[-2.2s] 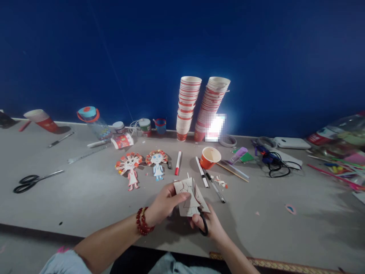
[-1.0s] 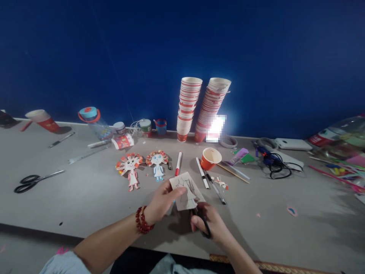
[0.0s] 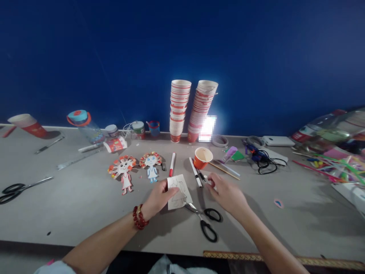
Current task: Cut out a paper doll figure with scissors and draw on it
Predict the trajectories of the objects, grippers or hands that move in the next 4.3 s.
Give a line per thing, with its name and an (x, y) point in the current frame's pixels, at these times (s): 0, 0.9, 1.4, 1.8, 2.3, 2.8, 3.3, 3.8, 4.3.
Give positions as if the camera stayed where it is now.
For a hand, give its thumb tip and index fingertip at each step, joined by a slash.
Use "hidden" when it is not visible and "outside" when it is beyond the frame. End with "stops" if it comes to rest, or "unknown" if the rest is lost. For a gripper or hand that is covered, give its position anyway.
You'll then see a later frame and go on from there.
white paper piece with doll drawing: (179, 192) (179, 197) (180, 199) stops
clear pen with black grip: (205, 179) (214, 211) stops
left hand: (180, 188)/(180, 185) (182, 192)/(183, 190) (181, 195)/(184, 193) stops
right hand: (210, 185)/(210, 183) (196, 194)/(193, 190) (193, 200)/(191, 202) stops

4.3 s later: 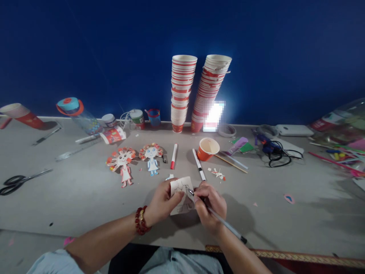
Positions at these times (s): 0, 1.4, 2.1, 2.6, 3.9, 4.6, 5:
white paper piece with doll drawing: (182, 196) (186, 192) (185, 192) (185, 192) (188, 192) stops
clear pen with black grip: (218, 217) (212, 203) (212, 203) (212, 203) (227, 213) (213, 216) (212, 215)
left hand: (184, 191)/(186, 190) (178, 183)/(178, 190) (176, 181)/(172, 191) (176, 180)/(172, 190) (184, 187)/(184, 187) (185, 190)/(184, 190) (184, 189)/(185, 191)
right hand: (197, 196)/(196, 200) (198, 186)/(197, 180) (198, 186)/(197, 180) (198, 187)/(197, 181) (203, 191)/(202, 186) (192, 197)/(191, 199) (192, 196)/(191, 199)

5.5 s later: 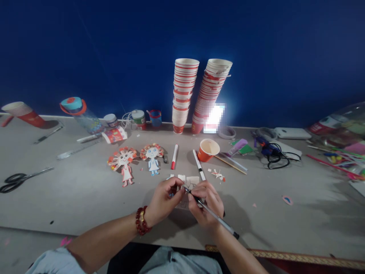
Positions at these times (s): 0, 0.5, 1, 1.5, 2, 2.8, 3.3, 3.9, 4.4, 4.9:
white paper piece with doll drawing: (189, 190) (189, 190) (189, 190) (189, 190) (189, 192) (187, 189) (186, 193) (181, 190) stops
black-handled scissors: (207, 224) (207, 224) (207, 224) (207, 224) (207, 224) (207, 224) (207, 224) (207, 224) (207, 224) (208, 215)
clear pen with black grip: (212, 213) (212, 213) (213, 214) (214, 214) (231, 217) (220, 210) (221, 211) (221, 214) (226, 206) (218, 198)
left hand: (185, 189)/(185, 190) (185, 189)/(184, 190) (185, 189)/(185, 191) (185, 189)/(185, 191) (185, 189)/(184, 188) (178, 179)/(180, 172) (187, 188)/(186, 184) (184, 184)/(182, 179) (183, 184)/(182, 176) (181, 183)/(180, 177)
right hand: (192, 195)/(192, 198) (193, 196)/(193, 198) (193, 196)/(193, 198) (194, 196)/(194, 198) (206, 192)/(206, 190) (198, 184)/(198, 180) (195, 186)/(195, 181) (198, 185)/(195, 180) (219, 185)/(201, 178) (219, 214)/(217, 213)

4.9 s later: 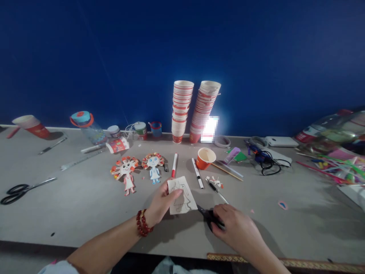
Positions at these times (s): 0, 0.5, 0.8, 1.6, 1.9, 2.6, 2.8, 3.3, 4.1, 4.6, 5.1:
black-handled scissors: (207, 215) (199, 214) (191, 216) (189, 210) (188, 207) (190, 207) (190, 207) (190, 208) (188, 211) stops
left hand: (181, 189)/(181, 184) (174, 182)/(172, 178) (176, 185)/(174, 181) (178, 189)/(178, 179) (178, 190)/(178, 181) (179, 188)/(177, 179) (179, 188)/(179, 181) (179, 186)/(180, 183) (177, 183)/(178, 187) stops
right hand: (219, 221)/(218, 220) (202, 232)/(202, 224) (196, 229)/(198, 223) (197, 221)/(190, 219) (193, 215)/(189, 214) (191, 215)/(194, 221) (191, 215)/(194, 221) (192, 216)/(196, 222) (194, 220)/(200, 228) stops

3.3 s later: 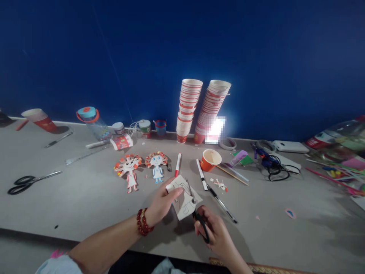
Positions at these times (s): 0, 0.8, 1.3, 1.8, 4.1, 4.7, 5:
right hand: (195, 219)/(199, 225) (197, 223)/(203, 231) (197, 224)/(203, 232) (197, 224)/(203, 234) (196, 221)/(205, 230) (199, 223)/(205, 227) (202, 224)/(207, 226)

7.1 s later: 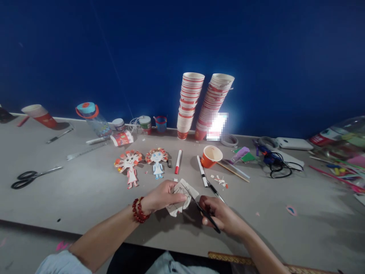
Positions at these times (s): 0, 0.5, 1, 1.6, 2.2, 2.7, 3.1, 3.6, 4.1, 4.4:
left hand: (189, 197)/(188, 199) (190, 196)/(187, 199) (190, 195)/(186, 200) (191, 194)/(187, 198) (191, 194)/(189, 198) (185, 185)/(187, 185) (187, 188)/(188, 187) (187, 190)/(188, 190) stops
right hand: (202, 221)/(209, 215) (200, 219)/(208, 214) (200, 219)/(206, 213) (201, 217)/(203, 215) (197, 217)/(202, 218) (199, 216)/(200, 220) (199, 218)/(194, 219) stops

